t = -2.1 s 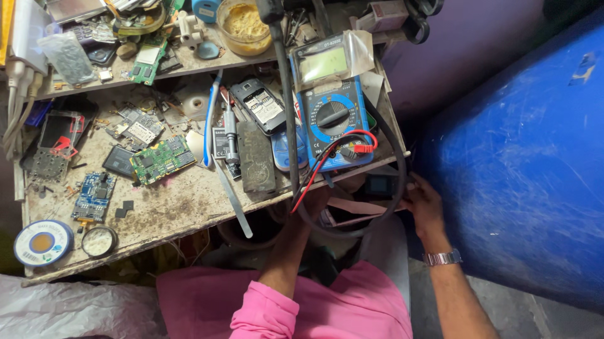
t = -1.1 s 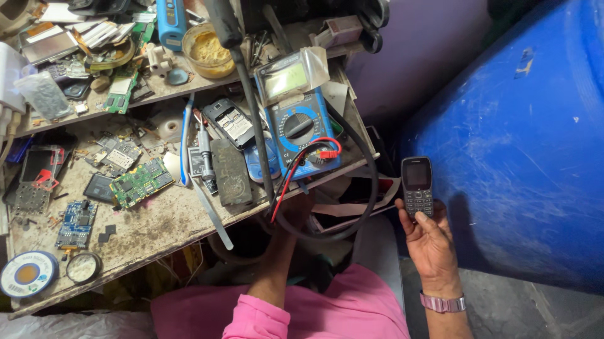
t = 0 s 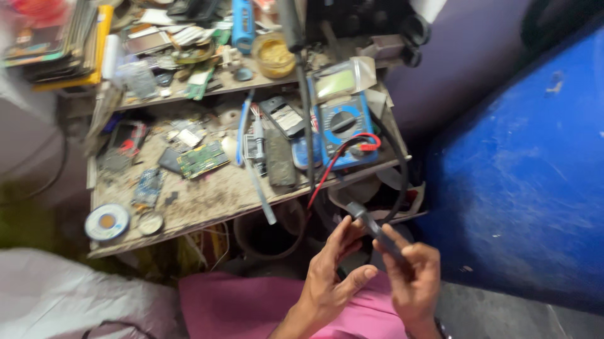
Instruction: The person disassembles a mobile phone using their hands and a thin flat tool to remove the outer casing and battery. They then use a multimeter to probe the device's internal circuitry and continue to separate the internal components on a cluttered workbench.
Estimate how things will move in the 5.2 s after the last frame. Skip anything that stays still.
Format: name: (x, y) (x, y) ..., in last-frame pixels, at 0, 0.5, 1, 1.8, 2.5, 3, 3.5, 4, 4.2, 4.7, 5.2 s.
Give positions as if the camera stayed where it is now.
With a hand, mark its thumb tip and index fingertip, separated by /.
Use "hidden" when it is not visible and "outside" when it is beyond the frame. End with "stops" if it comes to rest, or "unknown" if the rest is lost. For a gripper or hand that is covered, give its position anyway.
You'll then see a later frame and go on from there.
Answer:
black keypad phone: (379, 237) (275, 264) (273, 277) (264, 269) (260, 269) (257, 270) (242, 278) (212, 288) (209, 290) (203, 294) (200, 300)
black phone back cover: hidden hidden hidden hidden hidden (270, 261) (269, 252) (241, 197) (212, 216) (202, 199) (202, 199)
black phone battery: (170, 159) (170, 159) (170, 159) (170, 159) (170, 159) (170, 159) (170, 159) (170, 159) (170, 159) (170, 159) (184, 160)
left hand: (373, 271)/(351, 220) (274, 273)/(275, 240) (273, 283)/(225, 241) (278, 282)/(226, 241) (288, 290)/(228, 242) (284, 297)/(229, 243) (251, 303)/(229, 244) (214, 320)/(208, 262) (211, 320)/(206, 264) (207, 322)/(203, 270) (201, 324)/(202, 272)
right hand: (387, 255)/(405, 246) (316, 287)/(311, 263) (300, 293)/(290, 279) (299, 294)/(286, 276) (300, 295)/(277, 267) (307, 295)/(285, 257) (291, 275)/(287, 236) (260, 218)/(250, 195) (240, 219)/(224, 207) (179, 163)/(184, 151) (168, 153)/(184, 146)

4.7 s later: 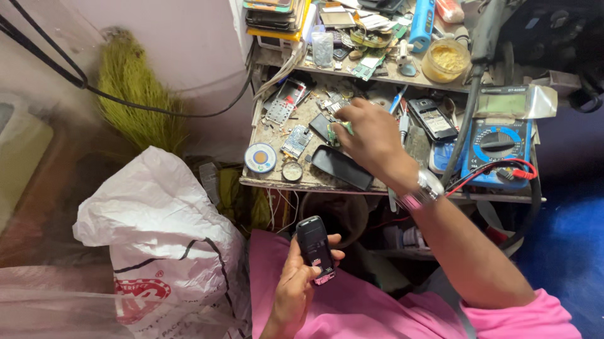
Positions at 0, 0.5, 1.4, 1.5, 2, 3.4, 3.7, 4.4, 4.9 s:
black keypad phone: (315, 249) (314, 252) (325, 244) (329, 246) (328, 240) (418, 237) (419, 245) (355, 246) (328, 239)
black phone battery: (322, 128) (331, 129) (377, 238) (373, 239) (385, 236) hidden hidden hidden (360, 258)
green circuit board: (340, 130) (344, 132) (352, 135) stops
left hand: (315, 273)/(318, 228) (313, 272)/(318, 230) (309, 242)/(325, 210) (314, 242)/(332, 214) (316, 246)/(330, 217) outside outside (271, 217)/(260, 203) (313, 232)/(341, 222)
right hand: (333, 130)/(339, 121) (322, 119)/(334, 117) (385, 237)/(373, 218) (386, 239)/(373, 217) (388, 237)/(370, 214) (423, 249)/(410, 243) (425, 255)/(412, 245) (365, 253)/(353, 253) (362, 256)/(350, 240)

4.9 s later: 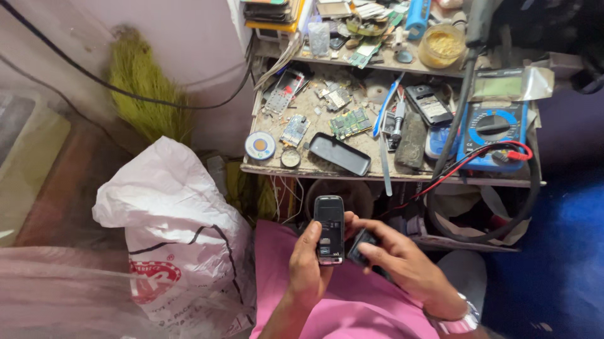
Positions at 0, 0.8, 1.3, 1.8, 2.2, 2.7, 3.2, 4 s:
black keypad phone: (329, 229) (328, 227) (331, 226) (328, 227) (317, 228) (325, 210) (331, 214) (330, 215)
black phone battery: (361, 247) (379, 230) (337, 235) (328, 241) (321, 240) hidden hidden hidden
left hand: (314, 222)/(343, 212) (312, 221)/(344, 213) (314, 219)/(339, 210) (310, 219)/(329, 213) (298, 227)/(328, 207) (320, 213)/(313, 190) (328, 218)/(318, 190) (325, 219)/(304, 186)
right hand: (364, 245)/(352, 229) (395, 220)/(380, 236) (348, 234)/(346, 219) (332, 238)/(326, 221) (318, 269)/(325, 231) (347, 221)/(337, 208) (344, 219)/(336, 216) (344, 222)/(336, 218)

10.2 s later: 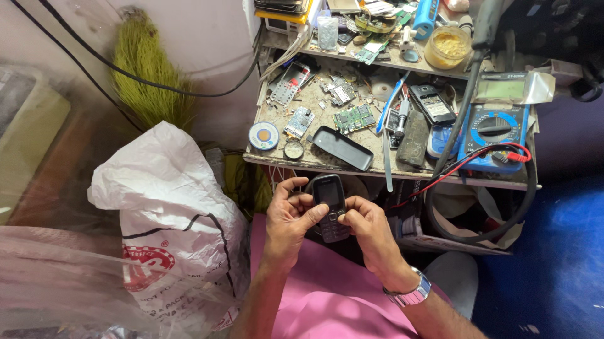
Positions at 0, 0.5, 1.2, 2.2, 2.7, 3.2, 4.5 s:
black keypad phone: (330, 208) (330, 209) (330, 208) (331, 205) (312, 190) (326, 208) (332, 214)
left hand: (324, 207)/(307, 181) (323, 208)/(307, 181) (323, 206)/(306, 180) (325, 204)/(308, 178) (313, 200)/(307, 178) (304, 199)/(332, 190) (311, 202)/(339, 205)
right hand: (343, 215)/(336, 213) (343, 215)/(335, 212) (343, 215)/(336, 212) (342, 214)/(335, 208) (333, 212)/(336, 186) (336, 213)/(339, 199) (331, 227)/(339, 208)

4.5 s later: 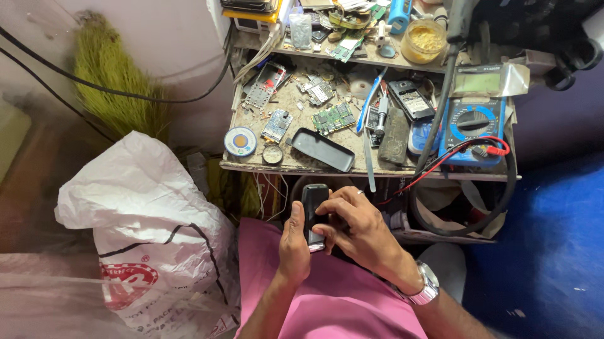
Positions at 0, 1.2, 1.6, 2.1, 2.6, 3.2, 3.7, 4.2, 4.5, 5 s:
black keypad phone: (315, 217) (289, 214) (297, 215) (301, 213) (310, 213) (327, 219) (310, 204) (302, 207) (300, 215) (323, 240)
black phone battery: (317, 229) (293, 225) (299, 226) (303, 224) (310, 224) (314, 219) (318, 214) (361, 138) (353, 137) (353, 137)
metal tweezers: (368, 161) (369, 163) (384, 163) (395, 157) (362, 200) (350, 201) hidden hidden hidden hidden
left hand: (294, 206)/(323, 207) (265, 204)/(299, 188) (275, 202)/(309, 191) (278, 199)/(312, 189) (286, 198)/(320, 192) (316, 211)/(339, 219) (296, 190)/(320, 195) (280, 194)/(314, 182) (276, 203)/(313, 195) (317, 246)/(330, 240)
right hand: (315, 231)/(321, 211) (375, 197)/(384, 187) (397, 181)/(401, 177) (391, 147)/(401, 140) (355, 200)/(354, 191) (344, 195)/(347, 196) (330, 214)/(328, 205) (370, 151)/(366, 139) (353, 183)/(355, 171) (349, 246)/(343, 240)

